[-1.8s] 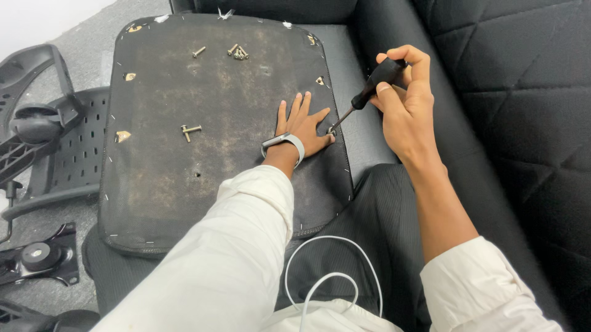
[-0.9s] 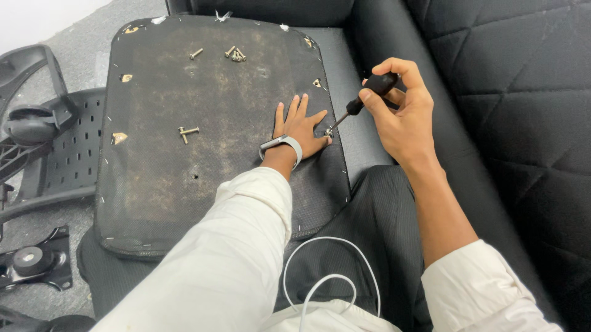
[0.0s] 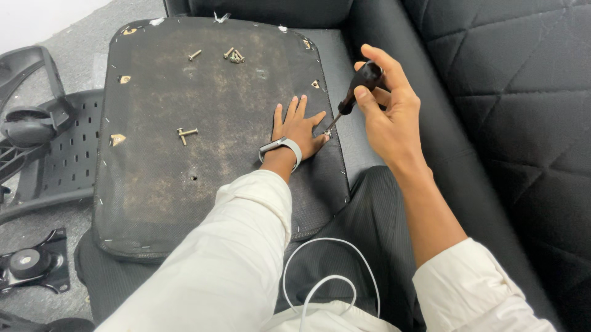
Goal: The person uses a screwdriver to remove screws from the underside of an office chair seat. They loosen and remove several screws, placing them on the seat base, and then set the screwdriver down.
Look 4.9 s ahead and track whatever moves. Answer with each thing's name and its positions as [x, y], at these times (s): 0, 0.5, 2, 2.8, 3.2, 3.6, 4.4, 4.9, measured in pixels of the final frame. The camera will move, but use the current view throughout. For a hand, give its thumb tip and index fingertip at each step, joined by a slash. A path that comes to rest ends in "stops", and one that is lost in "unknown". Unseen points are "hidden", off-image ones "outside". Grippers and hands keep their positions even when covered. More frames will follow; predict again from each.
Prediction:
right hand: [358, 91]/[368, 53] [347, 90]/[360, 62] [365, 90]/[367, 62] [359, 90]/[368, 58] [356, 94]/[361, 63] [358, 93]/[371, 66] [357, 92]/[369, 66] [364, 97]/[372, 58]

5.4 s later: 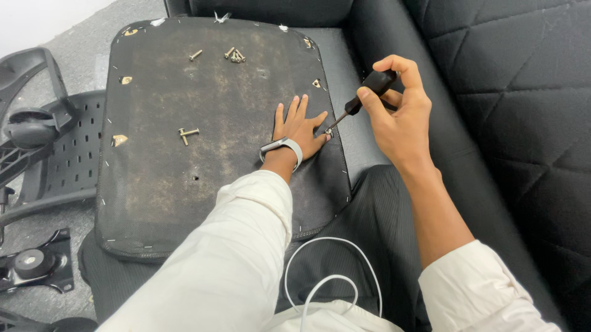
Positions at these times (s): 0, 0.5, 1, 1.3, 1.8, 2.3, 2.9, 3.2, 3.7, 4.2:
black-handled screwdriver: [362, 98] [362, 94] [359, 99] [364, 98] [362, 98] [365, 98] [360, 96] [367, 96] [374, 94] [370, 91]
short metal screw: [328, 131] [328, 131] [335, 128] [339, 128] [346, 125] [344, 126] [342, 126] [342, 127] [337, 125] [333, 126]
left hand: [329, 137]/[325, 112] [328, 138]/[325, 113] [332, 137]/[328, 112] [333, 137]/[329, 111] [335, 134]/[330, 110] [334, 135]/[330, 110] [333, 135]/[329, 111] [333, 135]/[329, 110] [331, 133]/[331, 118] [335, 133]/[328, 124]
right hand: [363, 90]/[378, 66] [371, 92]/[377, 55] [352, 96]/[367, 69] [356, 95]/[369, 67] [363, 100]/[361, 66] [358, 93]/[367, 65] [350, 91]/[362, 68] [365, 89]/[379, 62] [389, 91]/[409, 58] [392, 89]/[393, 58]

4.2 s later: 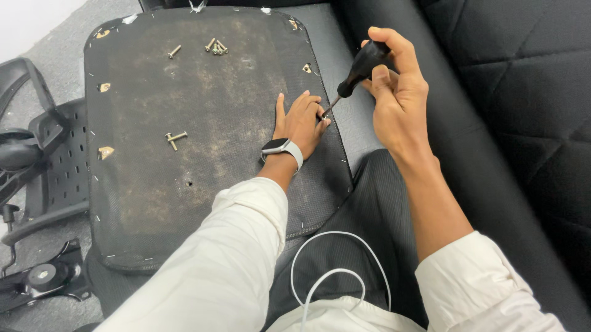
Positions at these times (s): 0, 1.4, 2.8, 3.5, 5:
short metal screw: [322, 117] [334, 121] [325, 120] [324, 118] [319, 123]
left hand: [328, 122]/[320, 114] [324, 130]/[317, 98] [322, 125]/[321, 118] [322, 125]/[316, 117] [327, 128]/[314, 116]
right hand: [377, 72]/[375, 38] [335, 67]/[348, 38] [354, 82]/[355, 33] [352, 72]/[367, 39] [355, 83]/[368, 31]

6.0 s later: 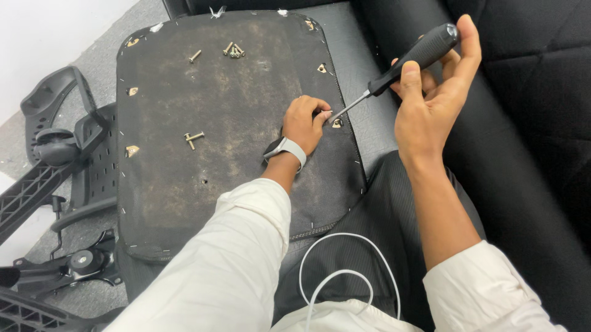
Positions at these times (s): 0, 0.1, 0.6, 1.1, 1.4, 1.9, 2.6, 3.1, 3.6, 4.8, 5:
black-handled screwdriver: [394, 75] [391, 84] [344, 146] [334, 157] [334, 156] [332, 157] [331, 158] [332, 159] [332, 161] stops
short metal screw: [329, 113] [328, 109] [323, 96] [318, 102] [310, 98] [305, 101] [299, 105] [299, 102] hidden [269, 96] [269, 96]
pair of metal screws: [193, 139] [193, 139] [193, 139] [193, 139] [193, 139] [193, 139] [193, 139] [193, 139] [193, 139] [214, 111] [221, 123]
left hand: [328, 112]/[326, 110] [325, 109]/[326, 107] [324, 98]/[322, 97] [319, 104]/[314, 101] [311, 99]/[305, 99] [306, 101]/[291, 86] [303, 108]/[300, 99] [304, 110]/[299, 97] [274, 101]/[269, 94] [257, 112]/[213, 92] [227, 73]/[185, 48]
right hand: [407, 67]/[464, 29] [406, 70]/[459, 35] [361, 117]/[379, 100] [341, 128]/[363, 115] [341, 129]/[362, 114] [339, 130]/[359, 114] stops

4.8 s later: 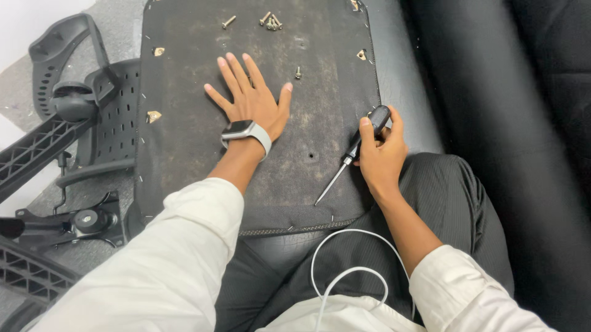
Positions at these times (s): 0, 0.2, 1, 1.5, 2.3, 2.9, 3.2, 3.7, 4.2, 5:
black-handled screwdriver: [354, 151] [354, 153] [353, 152] [355, 153] [355, 152] [353, 152] [354, 153] [353, 152] [332, 166] [316, 178]
bunch of metal screws: [271, 21] [271, 21] [287, 38] [294, 57] [294, 57] [295, 53] [296, 57] [294, 66] [291, 79] [291, 79]
pair of metal screws: [250, 80] [256, 93] [256, 93] [256, 93] [266, 70] [282, 71] [290, 71] [305, 72] [292, 82] [292, 82]
left hand: [285, 90]/[242, 62] [260, 43]/[220, 10] [298, 50]/[296, 29] [267, 81]/[226, 61] [308, 90]/[256, 65] [303, 59]/[297, 51] [297, 68]/[299, 56] [301, 77]/[295, 53] [203, 86]/[171, 68] [155, 96]/[143, 114]
right hand: [364, 122]/[388, 107] [365, 123]/[387, 108] [364, 122]/[389, 106] [366, 122]/[390, 106] [364, 121]/[388, 105] [361, 121]/[388, 104] [361, 122]/[388, 104] [360, 124]/[387, 107] [330, 138]/[357, 113] [303, 150]/[324, 128]

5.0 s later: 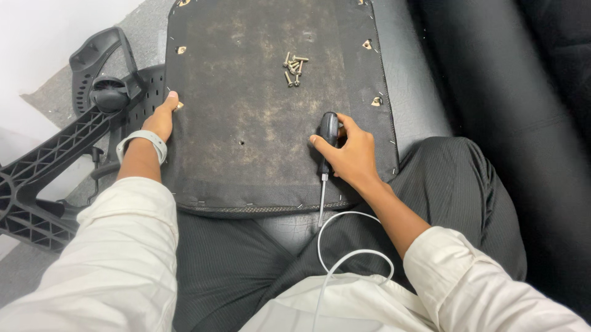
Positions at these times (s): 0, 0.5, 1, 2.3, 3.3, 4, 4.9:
black-handled screwdriver: [326, 166] [328, 165] [329, 165] [364, 129] [388, 113] [411, 93] [338, 113]
black office chair seat: [277, 97] [278, 96] [278, 97] [288, 100] [305, 108] [329, 109] [297, 107]
left hand: [174, 95]/[164, 112] [178, 99]/[164, 123] [180, 102]/[168, 125] [201, 135]/[200, 164] [211, 166]/[226, 171] [279, 177]/[277, 196] [293, 166]/[278, 148]
right hand: [312, 139]/[333, 117] [315, 138]/[335, 115] [316, 137]/[337, 116] [346, 109]/[356, 84] [370, 87]/[370, 75] [408, 57]/[409, 63] [329, 107]/[361, 65]

